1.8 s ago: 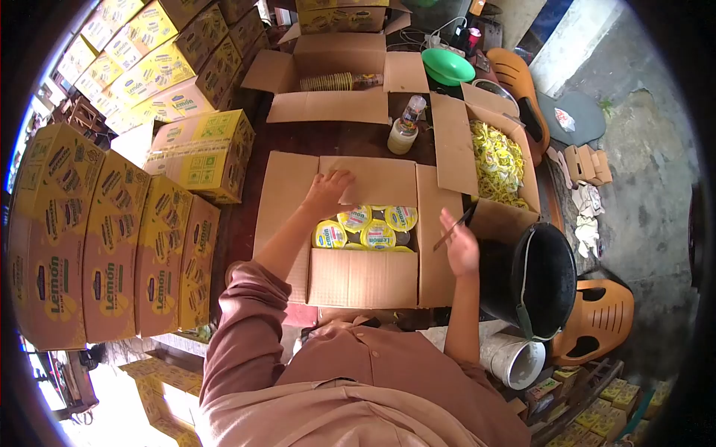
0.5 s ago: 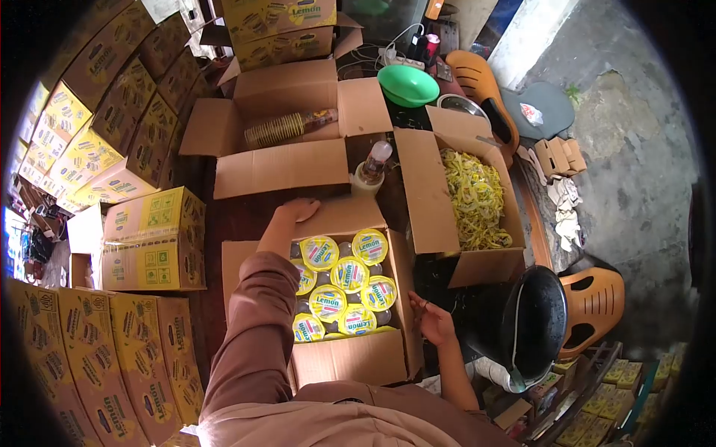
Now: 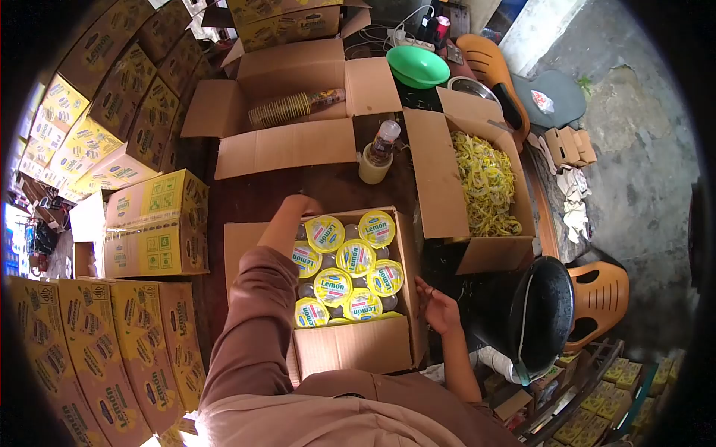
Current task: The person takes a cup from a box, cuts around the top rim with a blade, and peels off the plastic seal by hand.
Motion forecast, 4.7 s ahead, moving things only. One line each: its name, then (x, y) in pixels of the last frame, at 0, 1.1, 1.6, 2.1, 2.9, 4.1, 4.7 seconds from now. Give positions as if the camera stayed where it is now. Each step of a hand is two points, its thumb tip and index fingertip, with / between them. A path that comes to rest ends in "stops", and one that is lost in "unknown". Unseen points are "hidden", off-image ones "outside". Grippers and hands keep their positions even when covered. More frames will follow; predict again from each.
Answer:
cardboard box of lemon drink cups: (345, 274) (344, 297) (344, 329) (345, 303) stops
plastic lemon drink cup with yellow rim: (385, 277) (385, 277) (385, 277) (385, 277) (385, 277) (386, 276) (497, 388)
thin dark metal blade: (427, 301) (436, 334) (425, 358) (237, 386) hidden (235, 385) hidden
left hand: (325, 222)/(317, 221) (338, 361)/(319, 340) (351, 409)/(347, 401) (346, 392)/(352, 378) (266, 408)/(259, 397) (374, 416)/(378, 398) (416, 414)/(418, 392)
right hand: (434, 292)/(427, 288) (450, 335)/(443, 339) (440, 361)/(429, 356) (232, 402)/(233, 396) (222, 346)/(222, 341) (377, 294)/(394, 255) (477, 397)/(514, 374)

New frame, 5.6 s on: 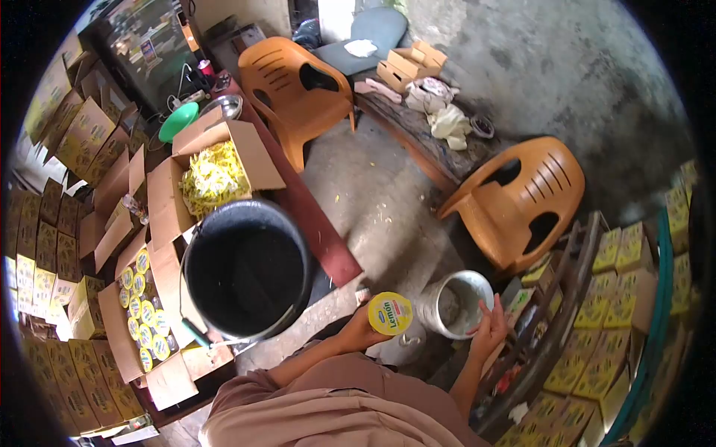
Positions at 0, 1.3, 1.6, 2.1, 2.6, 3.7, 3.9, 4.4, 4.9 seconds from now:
plastic lemon drink cup with yellow rim: (390, 315) (320, 148) (271, 127) (239, 146) (235, 139) (222, 240) stops
flat steel cutting blade: hidden (215, 123) (215, 123) (215, 123) (220, 118) (202, 211) (209, 223) (212, 226) (213, 227)
left hand: (398, 336)/(399, 309) (335, 142)/(323, 143) (283, 118)/(271, 122) (245, 138)/(235, 147) (240, 135)/(225, 147) (223, 230)/(212, 249) stops
right hand: (489, 313)/(496, 294) (384, 98)/(371, 84) (330, 83)/(317, 79) (233, 113)/(235, 112) (228, 117)/(227, 121) (210, 200)/(200, 211) (217, 210)/(208, 225) (221, 212)/(214, 227) (220, 210)/(214, 226)

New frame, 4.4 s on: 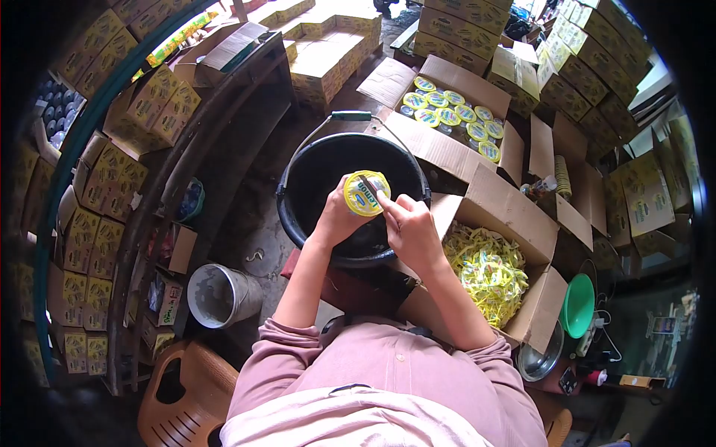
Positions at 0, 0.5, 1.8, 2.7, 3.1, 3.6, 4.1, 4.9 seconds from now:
plastic lemon drink cup with yellow rim: (365, 194) (367, 196) (374, 214) (375, 217) (371, 212) (358, 207) (352, 211) (330, 193)
flat steel cutting blade: (377, 193) (374, 193) (390, 212) (389, 214) (422, 208) (456, 279) (462, 282) (430, 238)
left hand: (380, 210)/(370, 181) (381, 212)/(374, 183) (380, 239)/(384, 201) (380, 237)/(381, 206) (379, 229)/(376, 205) (370, 216)/(360, 195) (359, 214)/(363, 206) (341, 195)/(348, 181)
right hand: (390, 219)/(381, 198) (393, 221)/(382, 199) (412, 216)/(384, 214) (409, 217)/(385, 219) (452, 224)/(437, 215) (463, 295)/(462, 280) (461, 298)/(467, 282) (417, 263)/(431, 252)

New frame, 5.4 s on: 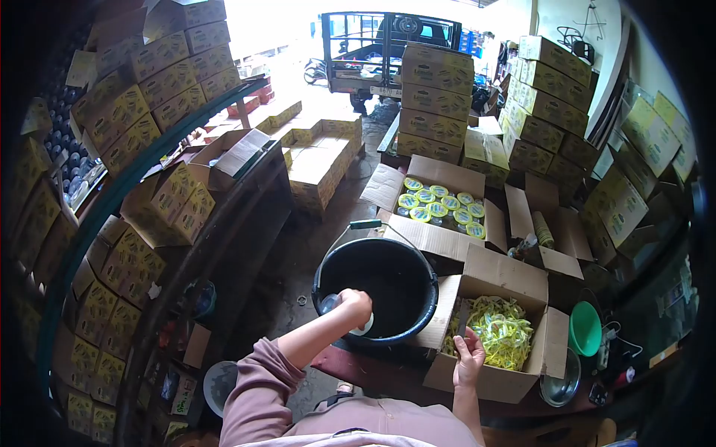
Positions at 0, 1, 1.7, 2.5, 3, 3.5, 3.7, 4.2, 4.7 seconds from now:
plastic lemon drink cup with yellow rim: (350, 314) (353, 316) (385, 291) (393, 277) (393, 281) (393, 284) (397, 286) (399, 290) (401, 296)
flat steel cutting blade: (463, 318) (456, 311) (447, 309) (412, 273) (409, 268) (415, 269) stops
left hand: (358, 330)/(356, 312) (363, 331)/(358, 311) (397, 297)/(392, 280) (394, 294)/(389, 264) (403, 294)/(391, 267) (402, 302)/(397, 272) (403, 302)/(398, 273) (404, 303)/(403, 280) (402, 318)/(410, 286)
right hand: (455, 338)/(464, 328) (451, 329)/(461, 317) (444, 328)/(447, 318) (431, 280)/(424, 274) (422, 278)/(416, 269) (417, 283)/(411, 276) (420, 282)/(411, 269) (424, 280)/(414, 262) (419, 279)/(413, 260)

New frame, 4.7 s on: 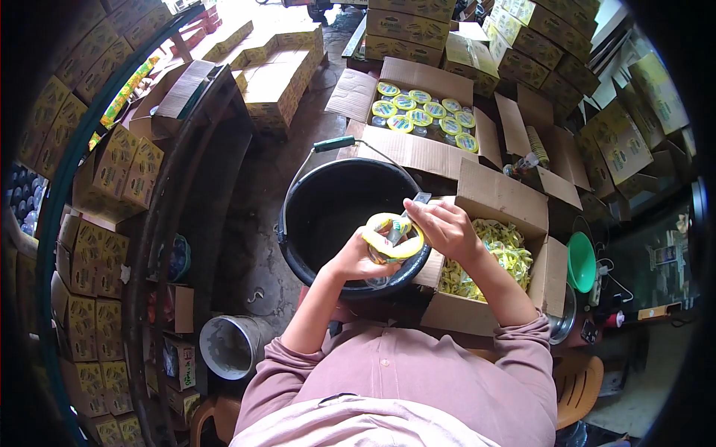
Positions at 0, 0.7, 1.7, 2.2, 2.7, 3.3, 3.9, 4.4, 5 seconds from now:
plastic lemon drink cup with yellow rim: (390, 240) (386, 226) (385, 222) (385, 225) (380, 243) (387, 234) (383, 244) (378, 236) (383, 234)
flat steel cutting blade: (409, 213) (415, 207) (409, 195) (411, 200) (398, 204) (407, 204) (394, 209) (411, 190) (411, 214)
yellow plastic seal strip: hidden hidden hidden hidden hidden hidden (369, 202) (396, 192) (409, 197)
left hand: (395, 271)/(402, 225) (397, 244)/(386, 210) (390, 248)/(384, 206) (397, 248)/(393, 213) (377, 273)/(401, 240) (399, 259)/(399, 219) (386, 274)/(403, 245) (387, 261)/(392, 210) (397, 257)/(384, 213)
right hand: (414, 219)/(406, 198) (418, 219)/(403, 190) (410, 205)/(400, 177) (413, 212)/(397, 186) (398, 221)/(387, 195) (411, 216)/(395, 192) (400, 219)/(388, 199) (433, 189)/(427, 185) (438, 211)/(430, 211)

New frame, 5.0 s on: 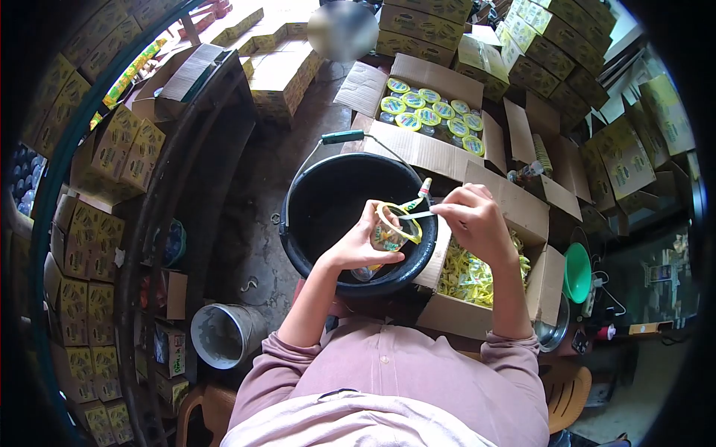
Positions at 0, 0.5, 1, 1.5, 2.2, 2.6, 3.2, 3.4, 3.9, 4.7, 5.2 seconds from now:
plastic lemon drink cup with yellow rim: (388, 232) (393, 239) (387, 230) (389, 222) (385, 220) (390, 223) (384, 217) (368, 209) (366, 207) (389, 225) (428, 238)
flat steel cutting blade: (420, 215) (412, 231) (432, 198) (417, 219) (417, 220) (417, 219) (429, 208) (434, 212) (513, 218) (406, 230) (442, 237)
yellow plastic seal strip: (417, 197) (415, 198) (413, 199) (410, 210) (408, 212) (409, 207) (414, 203) (407, 210) (506, 207) hidden hidden
left hand: (401, 257)/(391, 211) (398, 261)/(382, 217) (400, 249)/(387, 218) (391, 241)/(389, 209) (392, 238)/(387, 208) (396, 241)/(392, 209) (397, 235)/(388, 209) (388, 219)/(374, 195) (388, 218)/(370, 191) (392, 238)/(392, 208) (430, 259)/(434, 227)
right hand: (446, 213)/(439, 213) (414, 237)/(410, 237) (440, 201)/(441, 197) (438, 227)/(432, 222) (432, 224)/(426, 222) (425, 224)/(422, 221) (434, 222)/(435, 215) (435, 227)/(430, 220) (505, 232)/(509, 224) (430, 246)/(419, 236) (464, 251)/(458, 243)

